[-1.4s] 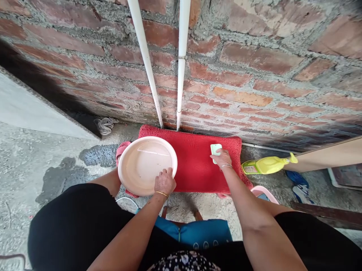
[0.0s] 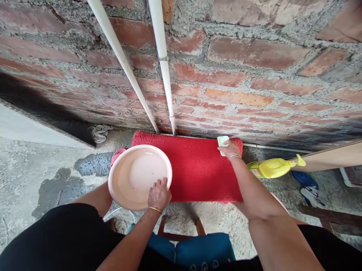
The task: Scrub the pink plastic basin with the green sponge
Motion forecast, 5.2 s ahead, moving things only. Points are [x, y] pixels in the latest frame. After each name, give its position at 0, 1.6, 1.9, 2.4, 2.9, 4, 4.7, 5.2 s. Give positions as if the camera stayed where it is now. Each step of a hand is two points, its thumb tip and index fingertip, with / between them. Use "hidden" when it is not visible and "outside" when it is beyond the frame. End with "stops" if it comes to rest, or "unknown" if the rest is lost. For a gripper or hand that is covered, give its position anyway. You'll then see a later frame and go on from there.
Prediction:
pale green scrub brush: hidden [244, 160] [189, 158] [199, 159] [242, 170] [241, 176] [175, 179] [213, 180]

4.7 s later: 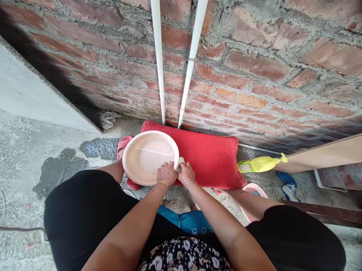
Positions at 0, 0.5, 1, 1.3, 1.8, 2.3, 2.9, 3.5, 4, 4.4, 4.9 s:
pale green scrub brush: [180, 164] [212, 168] [197, 172] [188, 175] [189, 176] [236, 182] [191, 165] [200, 160] [242, 172] [194, 152] [198, 151]
left hand: [173, 170]/[172, 165] [172, 170]/[172, 164] [173, 170]/[172, 165] [178, 168]/[172, 165] stops
right hand: [176, 171]/[180, 168] [207, 171]/[212, 169] unknown

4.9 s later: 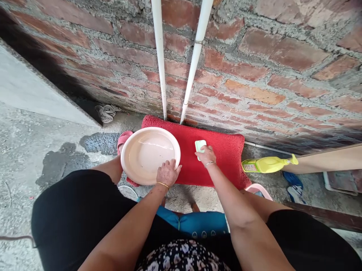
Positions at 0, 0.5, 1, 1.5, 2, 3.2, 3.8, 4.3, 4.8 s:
pale green scrub brush: [201, 149] [245, 163] [184, 141] [215, 146] [234, 153] [242, 164] [187, 152] [228, 159] [239, 165]
right hand: [196, 153]/[200, 150] [236, 162]/[242, 163] [180, 145]/[184, 142] [209, 148]/[214, 147] [227, 151]/[233, 153] [234, 163]/[239, 165] [183, 157]/[187, 154] [221, 161]/[226, 161] [231, 165]/[237, 166]

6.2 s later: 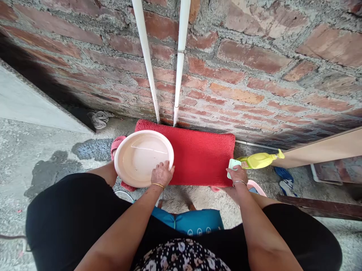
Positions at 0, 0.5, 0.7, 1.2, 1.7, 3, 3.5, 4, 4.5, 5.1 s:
pale green scrub brush: [234, 167] [182, 167] [186, 167] [230, 172] [197, 171] [233, 167] [175, 168] [214, 170] [213, 165] [179, 155]
right hand: [226, 168]/[232, 168] [178, 174]/[182, 170] [182, 174]/[186, 170] [224, 175]/[229, 174] [192, 176]/[196, 173] [222, 168]/[227, 169] [171, 177]/[175, 172] [208, 172]/[214, 171] [207, 167]/[212, 165] [174, 161]/[179, 155]

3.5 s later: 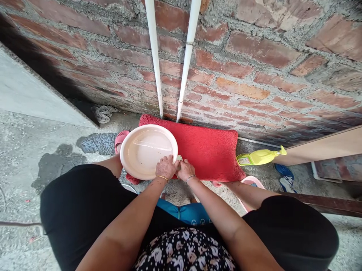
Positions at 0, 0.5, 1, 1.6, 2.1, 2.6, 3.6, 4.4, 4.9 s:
pale green scrub brush: [179, 163] [217, 165] [216, 160] [183, 150] [211, 153] [217, 152] [228, 152] [180, 140] [233, 150]
right hand: [174, 171]/[178, 166] [211, 167]/[216, 166] [210, 162]/[215, 160] [177, 156]/[182, 150] [206, 158]/[211, 154] unknown

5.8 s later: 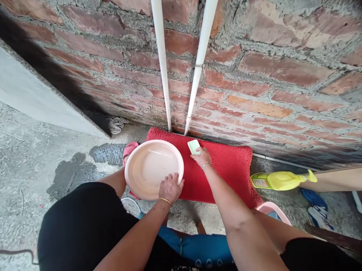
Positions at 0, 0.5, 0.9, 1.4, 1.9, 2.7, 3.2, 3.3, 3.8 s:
pale green scrub brush: [195, 149] [253, 166] [194, 147] [217, 147] [228, 163] [185, 163] [189, 166] [194, 166] [226, 177]
right hand: [191, 156]/[196, 152] [243, 167]/[251, 168] [190, 154]/[194, 150] [212, 153]/[217, 150] [222, 166]/[227, 166] [182, 170]/[186, 164] [192, 167]/[191, 167] [198, 168]/[197, 168] [226, 177]/[229, 176]

